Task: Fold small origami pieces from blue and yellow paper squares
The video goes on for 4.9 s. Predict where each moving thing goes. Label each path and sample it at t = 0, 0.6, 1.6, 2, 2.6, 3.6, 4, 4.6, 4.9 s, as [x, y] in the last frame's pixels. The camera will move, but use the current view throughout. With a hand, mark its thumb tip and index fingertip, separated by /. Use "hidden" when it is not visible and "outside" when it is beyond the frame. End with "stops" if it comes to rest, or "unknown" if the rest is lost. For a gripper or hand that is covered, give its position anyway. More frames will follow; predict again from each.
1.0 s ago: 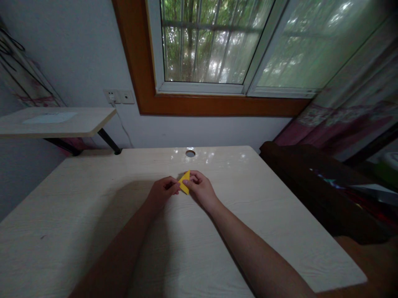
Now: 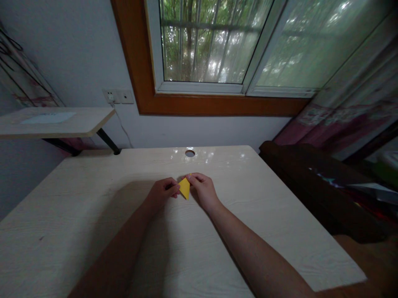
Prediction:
folded yellow paper triangle: [185, 187] [182, 182] [183, 179] [182, 181] [178, 190] [167, 179] [170, 179] [179, 183] [180, 187]
left hand: [180, 187]/[178, 191] [177, 182]/[177, 187] [178, 184]/[178, 187] [179, 183]/[177, 188] [179, 183]/[179, 185] [163, 173]/[161, 179] [166, 173]/[165, 178] [173, 179]/[174, 180] [177, 182]/[177, 184]
right hand: [188, 176]/[185, 178] [187, 177]/[184, 179] [180, 186]/[181, 185] [185, 179]/[183, 182] [180, 186]/[178, 190] [185, 184]/[182, 187] [183, 180]/[180, 179] [188, 177]/[186, 180] [186, 180]/[184, 183]

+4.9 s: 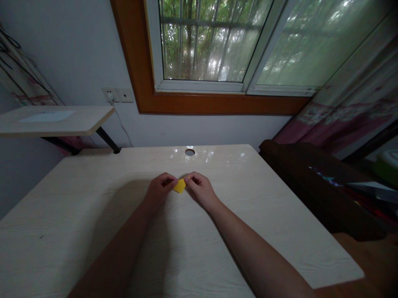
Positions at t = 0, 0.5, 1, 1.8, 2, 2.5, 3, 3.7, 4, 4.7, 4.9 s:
folded yellow paper triangle: [180, 185] [183, 184] [190, 175] [182, 184] [180, 185] [179, 184] [177, 180] [190, 174] [184, 179] stops
left hand: [177, 181]/[177, 183] [177, 181]/[177, 184] [174, 179]/[173, 182] [178, 182]/[178, 185] [178, 182]/[179, 185] [176, 181]/[177, 184] [173, 177]/[174, 180] [167, 173]/[170, 177] [182, 185]/[181, 172] [184, 188]/[186, 177] [185, 189]/[185, 175]
right hand: [186, 179]/[184, 182] [188, 177]/[187, 181] [199, 170]/[198, 174] [186, 179]/[185, 178] [185, 181]/[183, 181] [186, 181]/[184, 181] [188, 176]/[186, 178] [199, 169]/[198, 176] [192, 174]/[191, 180] stops

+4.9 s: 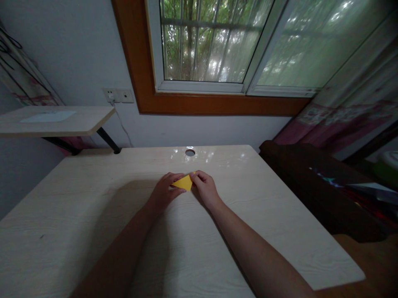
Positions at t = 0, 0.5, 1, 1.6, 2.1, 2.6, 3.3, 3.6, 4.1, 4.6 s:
folded yellow paper triangle: [185, 182] [185, 182] [186, 182] [186, 185] [186, 184] [179, 174] [179, 175] [183, 181] stops
left hand: [185, 190]/[186, 176] [185, 190]/[186, 177] [186, 190]/[187, 178] [180, 183]/[181, 186] [179, 184]/[180, 186] [173, 175]/[174, 174] [174, 175]/[174, 174] [178, 180]/[179, 179] [185, 191]/[186, 177] [179, 181]/[182, 176]
right hand: [192, 174]/[192, 182] [192, 174]/[191, 182] [191, 174]/[191, 183] [189, 176]/[189, 181] [196, 172]/[193, 174] [188, 177]/[186, 178] [185, 181]/[183, 180] [187, 180]/[185, 183] [189, 180]/[187, 182] [184, 180]/[188, 187]

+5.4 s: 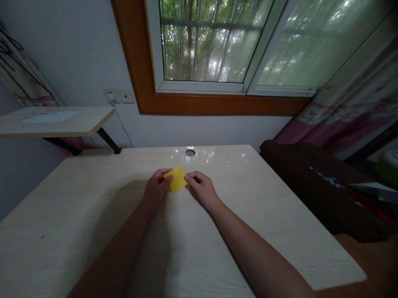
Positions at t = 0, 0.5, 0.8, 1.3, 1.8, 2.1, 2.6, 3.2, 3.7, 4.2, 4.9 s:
left hand: [172, 176]/[173, 171] [177, 180]/[176, 171] [175, 177]/[178, 173] [181, 184]/[176, 168] [180, 183]/[175, 168] [179, 182]/[173, 167] [175, 177]/[168, 165] [172, 175]/[170, 167] [176, 180]/[175, 167] [177, 181]/[175, 167] [175, 187]/[174, 170]

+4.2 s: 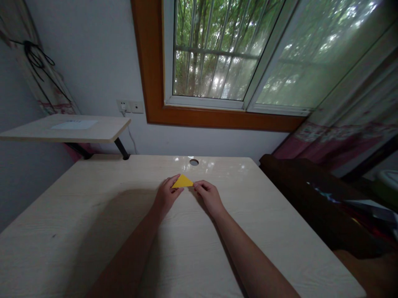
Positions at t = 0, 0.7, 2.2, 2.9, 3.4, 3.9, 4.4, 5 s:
folded yellow paper triangle: [182, 182] [183, 184] [186, 192] stops
left hand: [182, 188]/[181, 175] [180, 194]/[180, 178] [179, 198]/[184, 186] [180, 198]/[184, 188] [180, 199]/[184, 189] [180, 198]/[184, 189] [179, 198]/[184, 188] [178, 196]/[181, 190]
right hand: [196, 186]/[194, 187] [198, 188]/[194, 189] [197, 195]/[194, 197] stops

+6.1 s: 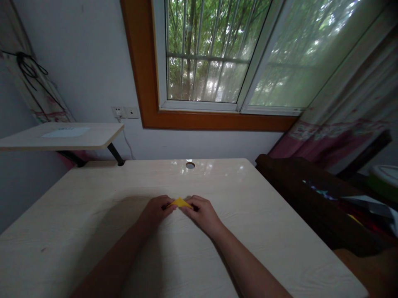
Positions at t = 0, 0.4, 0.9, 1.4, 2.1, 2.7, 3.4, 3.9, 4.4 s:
folded yellow paper triangle: [180, 203] [180, 198] [180, 196] [181, 197] [178, 195] [177, 193] [179, 197] stops
left hand: [175, 206]/[176, 208] [173, 203]/[172, 207] [173, 201]/[171, 207] [174, 202]/[171, 209] [172, 197]/[171, 205] [170, 196]/[170, 204] [171, 199]/[171, 201] stops
right hand: [183, 207]/[182, 208] [190, 199]/[188, 202] [191, 198]/[188, 193] [186, 203]/[184, 191] [185, 205]/[183, 190] [185, 206]/[184, 190] [184, 205]/[182, 192] [183, 206]/[181, 193] [182, 206]/[179, 195]

